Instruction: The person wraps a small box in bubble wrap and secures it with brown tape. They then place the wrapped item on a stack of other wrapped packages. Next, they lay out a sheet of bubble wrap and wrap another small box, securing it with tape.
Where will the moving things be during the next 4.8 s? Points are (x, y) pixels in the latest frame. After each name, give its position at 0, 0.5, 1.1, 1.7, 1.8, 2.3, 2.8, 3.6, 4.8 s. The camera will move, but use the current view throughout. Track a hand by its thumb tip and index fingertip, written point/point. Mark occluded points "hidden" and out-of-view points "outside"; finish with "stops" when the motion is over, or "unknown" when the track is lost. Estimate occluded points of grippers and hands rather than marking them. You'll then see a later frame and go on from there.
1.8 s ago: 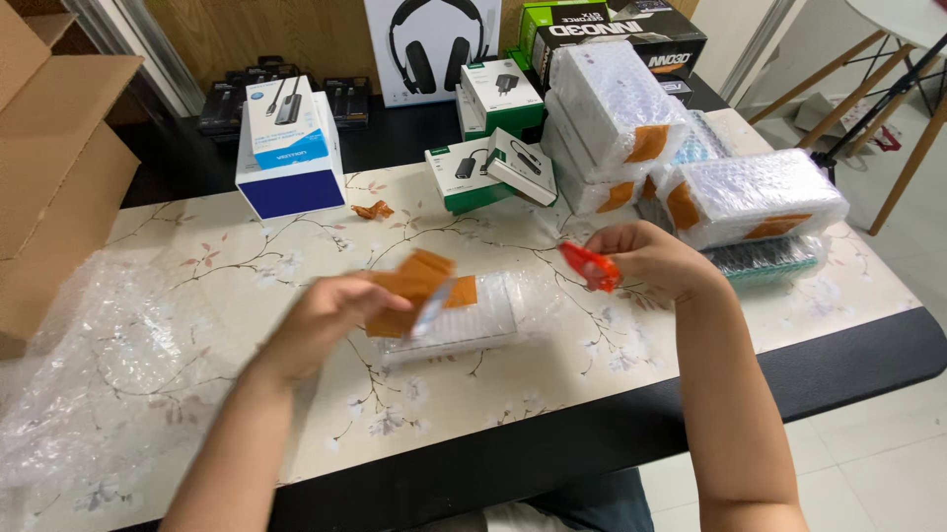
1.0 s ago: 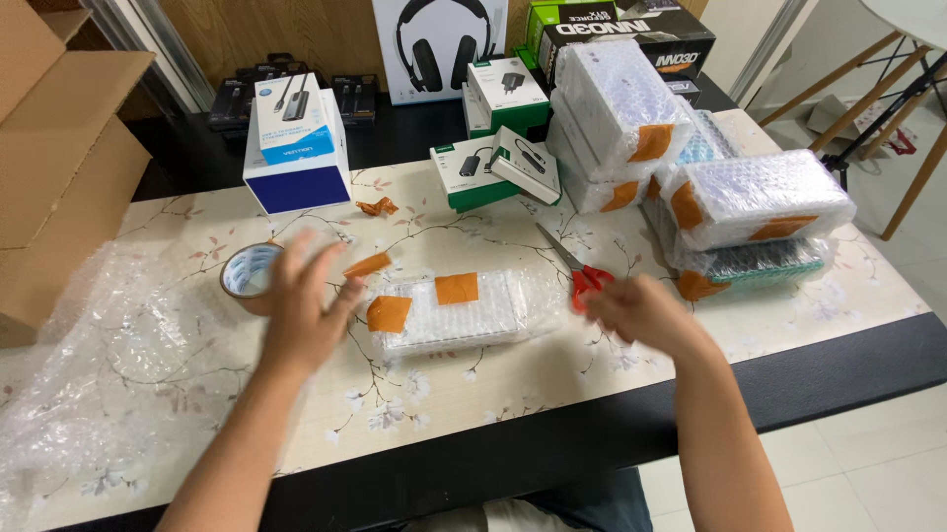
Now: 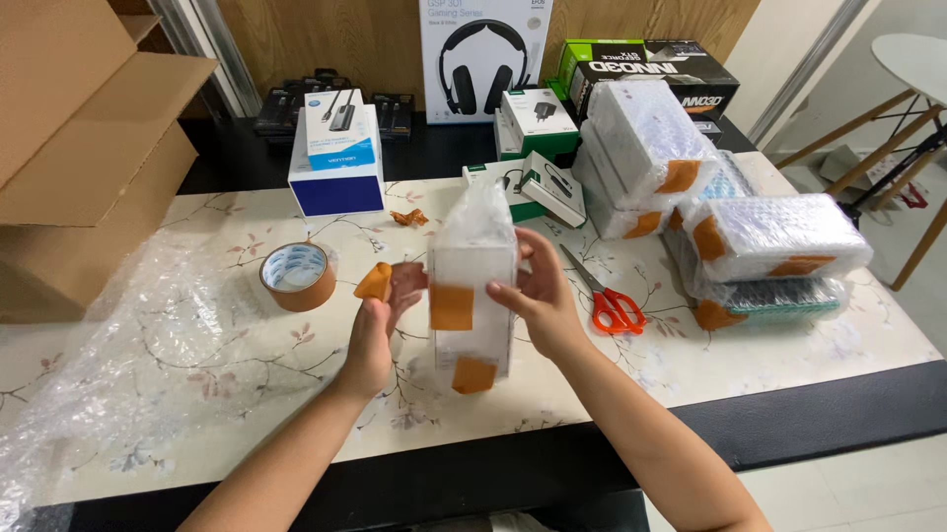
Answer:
bubble-wrapped purple phone box: (473, 299) (497, 289) (486, 288) (480, 280) (480, 280) (471, 285) (479, 293) (494, 286) (494, 284)
strip of brown tape: (373, 282) (431, 273) (379, 205) (418, 232) (423, 237) (397, 250) (440, 330) (524, 379) (537, 369)
left hand: (363, 300)/(422, 269) (427, 289)/(483, 249) (360, 226)/(479, 261) (406, 241)/(479, 219) (414, 242)/(479, 218) (381, 277)/(490, 234) (438, 345)/(504, 280) (515, 377)/(519, 288) (521, 378)/(517, 286)
right hand: (487, 288)/(512, 229) (504, 304)/(520, 256) (485, 267)/(486, 209) (489, 238)/(489, 219) (485, 253)/(484, 225) (500, 260)/(484, 250) (510, 276)/(502, 261) (539, 306)/(547, 305) (542, 348)/(525, 361)

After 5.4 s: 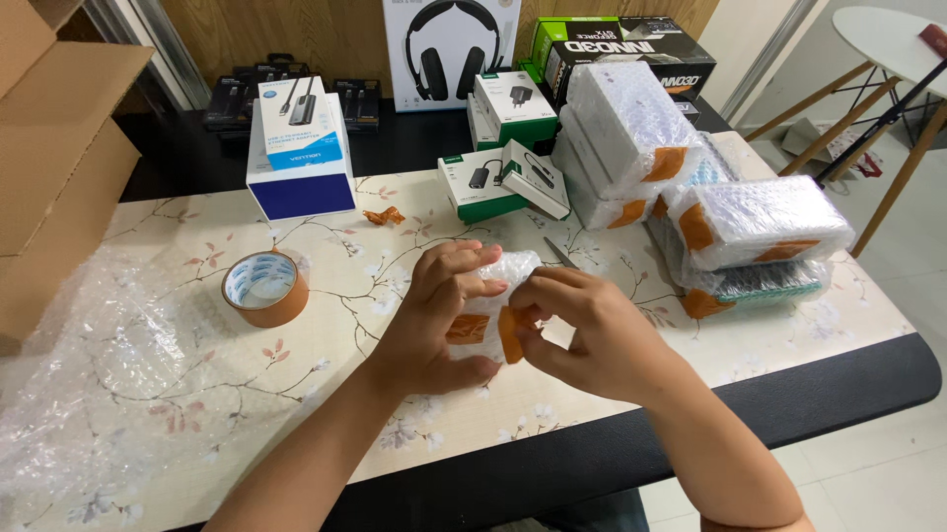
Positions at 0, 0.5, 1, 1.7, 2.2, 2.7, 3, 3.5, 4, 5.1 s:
strip of brown tape: (511, 334) (496, 324) (504, 314) (497, 310) (509, 309) (517, 309) (521, 308) (515, 304) (501, 295) (504, 292)
left hand: (507, 369)/(498, 301) (489, 317)/(498, 298) (501, 319)/(501, 297) (490, 299)/(496, 285) (499, 303)/(507, 287) (507, 306)/(518, 292) (509, 310)/(520, 293) (504, 309)/(512, 289) (498, 300)/(500, 282) (500, 279)/(486, 277)
right hand: (520, 330)/(511, 323) (519, 316)/(503, 317) (510, 320)/(497, 313) (505, 329)/(527, 269) (515, 311)/(535, 286) (546, 302)/(538, 300) (543, 313)/(537, 295) (530, 325)/(534, 288) (519, 269)/(516, 277) (513, 300)/(539, 273)

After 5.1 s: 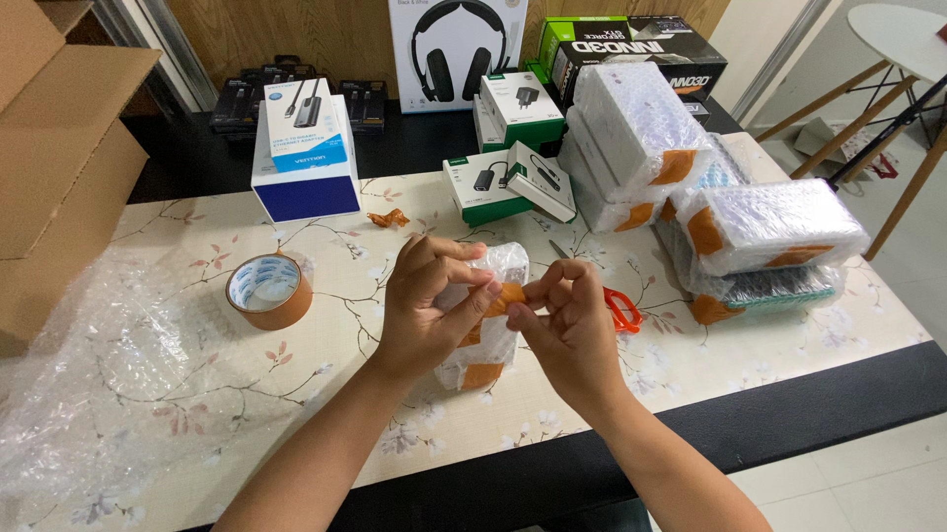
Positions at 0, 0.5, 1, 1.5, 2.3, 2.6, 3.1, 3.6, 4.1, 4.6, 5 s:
bubble-wrapped purple phone box: (482, 318) (485, 318) (484, 315) (484, 315) (476, 315) (480, 318) (491, 319) (498, 316) (490, 308) (469, 273) (488, 310)
strip of brown tape: (505, 299) (512, 310) (503, 313) (494, 303) (483, 293) (490, 299) (505, 308) (503, 310) (501, 322) hidden hidden
left hand: (500, 286)/(486, 284) (508, 295)/(496, 293) (508, 288)/(498, 285) (506, 303)/(500, 286) (483, 289)/(483, 275) (492, 296)/(492, 284) (496, 309)/(502, 292) (514, 322)/(521, 289) (495, 333)/(489, 262) (495, 339)/(520, 356) (434, 259)/(433, 223)
right hand: (515, 307)/(541, 279) (530, 312)/(563, 288) (519, 305)/(531, 289) (507, 312)/(528, 306) (502, 304)/(529, 288) (502, 292)/(513, 288) (526, 291)/(526, 249) (516, 299)/(524, 252) (482, 348)/(505, 258) (519, 306)/(513, 255) (530, 301)/(538, 233)

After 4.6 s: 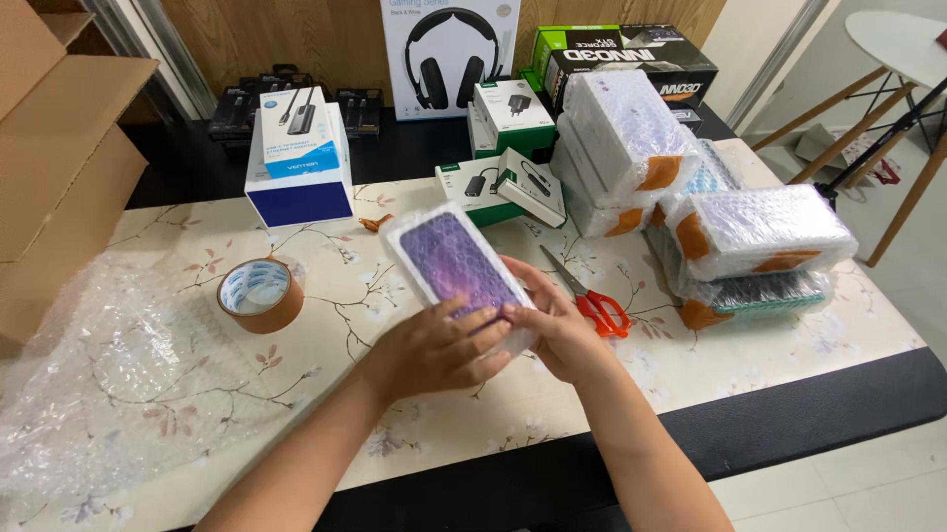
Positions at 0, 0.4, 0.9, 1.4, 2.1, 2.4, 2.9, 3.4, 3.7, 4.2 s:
bubble-wrapped purple phone box: (457, 276) (475, 314) (487, 301) (472, 300) (496, 261) (455, 240) (459, 242) (474, 252) (467, 247) (512, 244)
left hand: (482, 342)/(505, 359) (419, 262)/(422, 228) (421, 267)/(432, 259) (416, 277)/(414, 261) (465, 300)/(458, 264) (441, 283)/(445, 257) (443, 282)/(445, 261) (458, 294)/(458, 265) (459, 296)/(451, 264) (462, 304)/(479, 267)
right hand: (506, 309)/(502, 259) (517, 305)/(527, 238) (550, 259)/(542, 232) (540, 258)/(535, 227) (514, 283)/(561, 221) (514, 283)/(524, 233) (466, 341)/(509, 238) (471, 342)/(486, 254) (476, 337)/(484, 250) (480, 326)/(539, 243)

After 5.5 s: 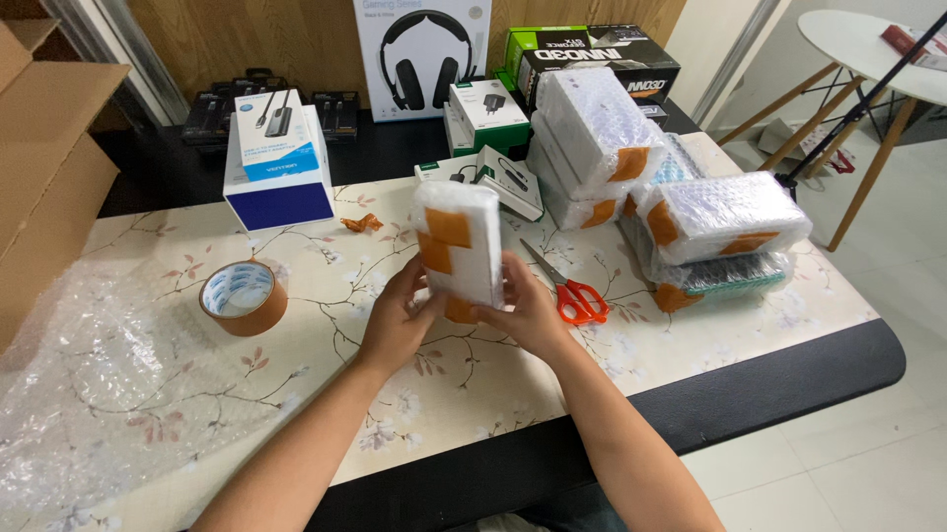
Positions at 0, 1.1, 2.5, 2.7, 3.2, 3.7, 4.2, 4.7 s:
bubble-wrapped purple phone box: (460, 251) (633, 64) (618, 81) (618, 81) (713, 69) (662, 122) (668, 128) (668, 128)
strip of brown tape: (448, 226) hidden (630, 159) hidden hidden hidden hidden hidden
bubble-wrapped white phone box: (598, 124) (598, 124) (598, 124) (598, 124) (598, 124) (598, 124) (613, 106) (670, 236)
left hand: (448, 290)/(436, 245) (471, 333)/(468, 298) (475, 335)/(467, 299) (474, 334)/(471, 297) (475, 335)/(473, 299) (472, 336)/(471, 301) (473, 336)/(473, 303) (476, 336)/(483, 305)
right hand: (469, 317)/(486, 261) (622, 106)/(618, 96) (492, 255)/(487, 220) (560, 156)/(617, 106) (704, 99)/(746, 77) (656, 164)/(662, 150) (590, 142)/(640, 95) (682, 296)/(707, 249)

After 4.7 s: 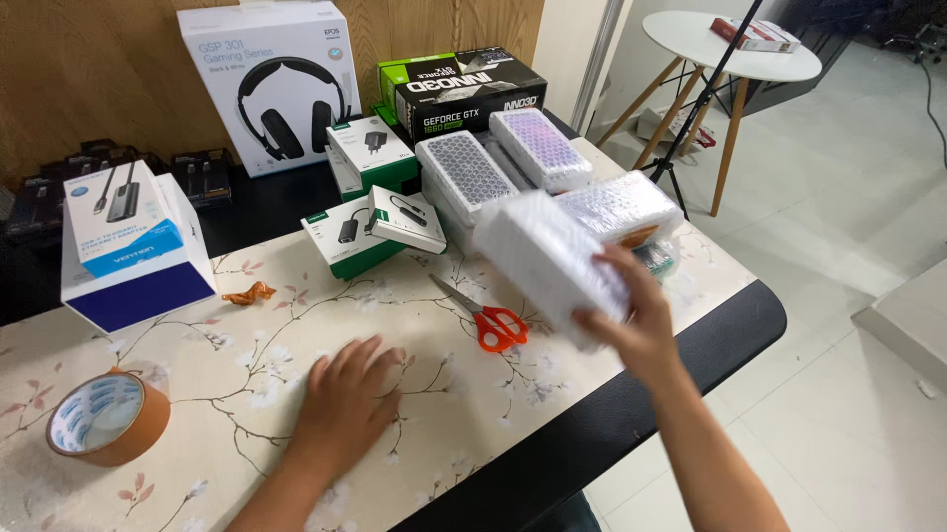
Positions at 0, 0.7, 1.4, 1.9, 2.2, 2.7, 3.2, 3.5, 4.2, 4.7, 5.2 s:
brown tape roll: (108, 418) (108, 418) (108, 418) (108, 418) (108, 418) (136, 394) (138, 390) (138, 389) (141, 386) (146, 387) (169, 375)
bubble-wrapped white phone box: (552, 266) (519, 289) (534, 286) stops
left hand: (396, 394)/(398, 359) (468, 399)/(461, 349) (440, 380)/(420, 333) (308, 402)/(254, 340) (160, 430)/(40, 392) (183, 401)/(76, 378) (185, 393)/(73, 376) (184, 392)/(72, 374) (188, 392)/(76, 373) (193, 398)/(87, 370) (210, 408)/(77, 356)
right hand: (581, 315)/(594, 263) (522, 339)/(544, 292) (450, 335)/(444, 279) (378, 355)/(385, 296) (395, 352)/(415, 295) (414, 312)/(435, 280) (437, 296)/(433, 276) (531, 238)/(551, 205) (599, 238)/(600, 208) (592, 233)/(597, 206) (386, 380)/(375, 346)

